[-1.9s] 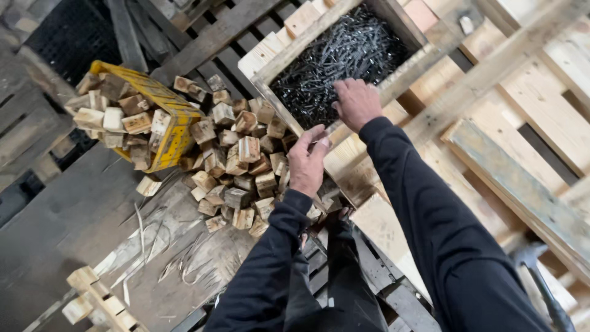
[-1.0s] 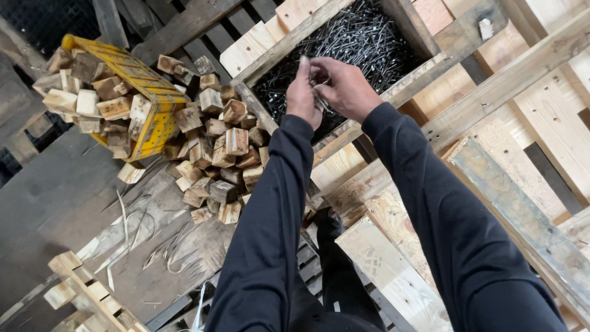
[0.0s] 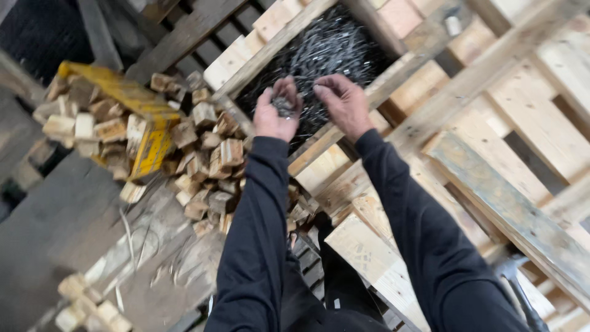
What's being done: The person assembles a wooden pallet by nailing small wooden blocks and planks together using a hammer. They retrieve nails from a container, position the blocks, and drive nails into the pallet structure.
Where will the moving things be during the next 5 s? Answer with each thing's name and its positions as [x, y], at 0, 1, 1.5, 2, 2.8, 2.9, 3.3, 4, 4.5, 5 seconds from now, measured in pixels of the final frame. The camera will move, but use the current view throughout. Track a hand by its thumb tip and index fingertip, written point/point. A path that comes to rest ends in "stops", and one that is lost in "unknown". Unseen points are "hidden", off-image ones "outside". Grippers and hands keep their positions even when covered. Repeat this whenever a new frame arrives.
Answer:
black-handled claw hammer: [522, 297] [522, 297] [522, 297] [522, 297] [522, 297] [522, 297] [522, 297] [522, 297] [490, 299] outside
handful of nails: [282, 105] [277, 108] [310, 210] [333, 280] outside outside outside outside outside outside
left hand: [269, 84]/[283, 76] [272, 81]/[270, 90] [322, 165]/[324, 181] [336, 237]/[350, 247] outside outside outside outside outside outside
right hand: [311, 83]/[310, 77] [349, 227]/[346, 221] [351, 274]/[349, 267] [349, 318]/[348, 317] outside outside outside outside [493, 330]/[504, 326] outside

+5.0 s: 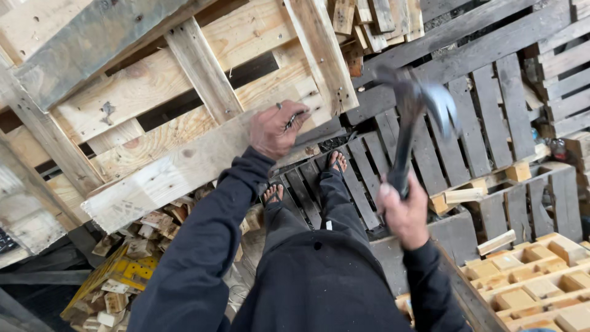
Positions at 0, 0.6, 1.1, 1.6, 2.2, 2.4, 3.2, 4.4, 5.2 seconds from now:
black-handled claw hammer: [404, 143] [362, 188] [368, 188] [355, 161] [414, 156] outside [347, 160] [337, 151] outside
handful of nails: [291, 119] [300, 112] [297, 107] [272, 95] [268, 91] [264, 89] [258, 86] [240, 97] [239, 93]
pale wooden plank with a rough-cut end: [210, 155] [203, 158] [201, 158] [197, 159] [193, 157] stops
left hand: [309, 114]/[305, 111] [318, 116]/[316, 110] [307, 104]/[310, 86] [280, 84]/[279, 79] [269, 76]/[269, 67] [267, 75]/[264, 59] [268, 73]/[269, 75] [242, 86]/[242, 78] [239, 80]/[238, 74]
right hand: [382, 185]/[384, 181] [357, 220]/[358, 218] [358, 207]/[366, 206] [359, 193]/[369, 197] [404, 195]/[393, 199] [515, 328]/[489, 279] [352, 191]/[353, 193] [352, 176]/[356, 180] [447, 262]/[418, 205]

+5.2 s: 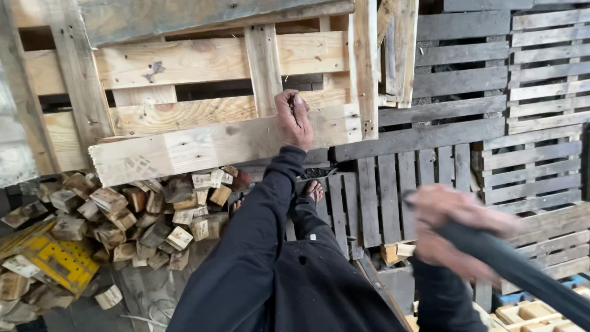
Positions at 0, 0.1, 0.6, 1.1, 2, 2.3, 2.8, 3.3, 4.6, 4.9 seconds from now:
black-handled claw hammer: [525, 272] [376, 172] [337, 96] [274, 78] [285, 88] [285, 88] [285, 88] [285, 88] [276, 79] [282, 65]
handful of nails: [292, 105] [292, 104] [279, 100] hidden hidden hidden hidden hidden [225, 180] [228, 180]
pale wooden plank with a rough-cut end: [229, 144] [229, 143] [230, 134] [233, 137] [228, 134] [225, 132] [248, 128] [248, 131] [222, 133] [222, 133]
left hand: [298, 95]/[298, 91] [296, 94]/[297, 89] [280, 89]/[280, 84] [170, 165]/[178, 175] [155, 157]/[162, 168] [158, 156]/[161, 175] [237, 166]/[216, 103] [238, 165]/[218, 110] [215, 171]/[227, 158] [227, 177]/[229, 164]
right hand: [465, 258]/[447, 217] [361, 186]/[366, 186] [349, 133]/[368, 126] [308, 99]/[321, 79] [352, 151]/[326, 112] [337, 158]/[344, 119] [247, 162]/[254, 138] [248, 150]/[248, 118] [312, 88]/[316, 77] [316, 81]/[325, 65]

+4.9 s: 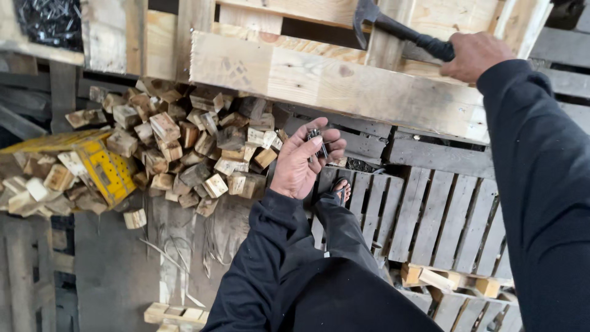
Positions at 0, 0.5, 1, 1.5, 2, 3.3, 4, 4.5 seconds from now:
black-handled claw hammer: [410, 35] [433, 78] [381, 172] [377, 167] [393, 163] [383, 152] [380, 151] [365, 145]
handful of nails: [316, 144] [317, 152] [329, 98] [345, 92] [348, 90] [315, 43] [314, 38] [294, 107]
left hand: [317, 140]/[323, 127] [319, 148]/[318, 144] [341, 93]/[339, 98] [359, 99]/[359, 91] [362, 92]/[367, 76] [323, 30]/[320, 23] [323, 26]/[325, 28] [297, 92]/[296, 90]
right hand: [438, 66]/[455, 50] [451, 143]/[459, 129] [358, 212]/[361, 210] [358, 203]/[363, 205] [372, 207]/[375, 210] [385, 182]/[390, 182] [367, 199]/[366, 206] [352, 187]/[351, 192]

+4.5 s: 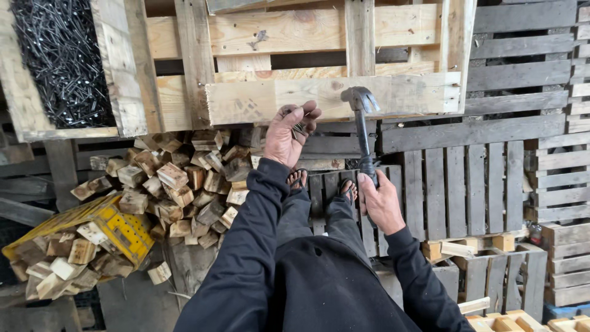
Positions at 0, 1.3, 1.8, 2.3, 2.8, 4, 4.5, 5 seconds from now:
black-handled claw hammer: [363, 140] [360, 152] [439, 124] [527, 198] [584, 203] [356, 85] [324, 29] [324, 29]
handful of nails: [298, 124] [310, 101] [282, 68] [282, 66] [282, 65] [223, 104] [207, 111] hidden
pale wooden plank with a rough-cut end: [334, 98] [334, 98] [330, 94] [332, 92] [333, 92] [341, 88] [331, 80] [336, 82]
left hand: [298, 112]/[296, 111] [322, 97]/[325, 88] [285, 54]/[282, 51] [285, 52]/[282, 50] [285, 54]/[281, 51] [221, 83]/[220, 89] [213, 103]/[208, 106] [220, 98]/[196, 73]
right hand: [361, 178]/[362, 182] [362, 194]/[365, 200] [398, 195]/[386, 184] [479, 253]/[463, 209] [512, 238]/[484, 159] [387, 115]/[399, 101] [336, 54]/[333, 50] [257, 125]/[246, 113]

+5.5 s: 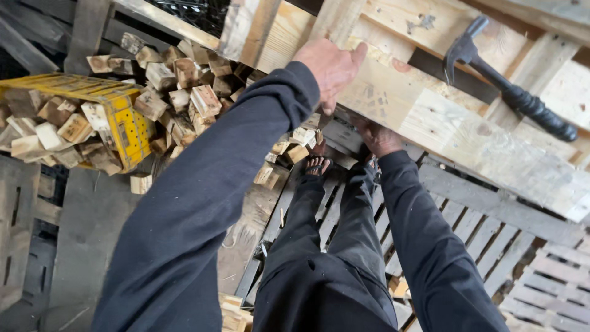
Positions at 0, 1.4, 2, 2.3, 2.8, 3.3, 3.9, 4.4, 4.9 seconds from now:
black-handled claw hammer: [507, 85] [507, 85] [507, 85] [507, 85] [507, 85] [505, 54] [397, 121] [403, 130] [401, 130]
handful of nails: hidden [322, 86] [325, 88] [323, 84] [318, 80] [309, 73] [318, 95] [326, 115] [330, 108]
pale wooden plank with a rough-cut end: [461, 134] [467, 139] [471, 139] [473, 138] [465, 133] [457, 124] [465, 125] [470, 128] [470, 128]
left hand: [333, 105]/[355, 42] [342, 84]/[327, 85] [343, 80]/[334, 83] [343, 80]/[331, 81] [338, 75]/[314, 77] [332, 66]/[307, 75] [333, 63]/[311, 75] [316, 97]/[328, 90] [330, 95]/[327, 92]
right hand: [349, 112]/[347, 100] [345, 111]/[356, 94] [345, 113]/[352, 90] [351, 114]/[344, 94] [429, 173]/[418, 156] [532, 93]/[546, 72] [405, 165]/[412, 162] [400, 172]/[406, 172] [402, 174]/[407, 176]

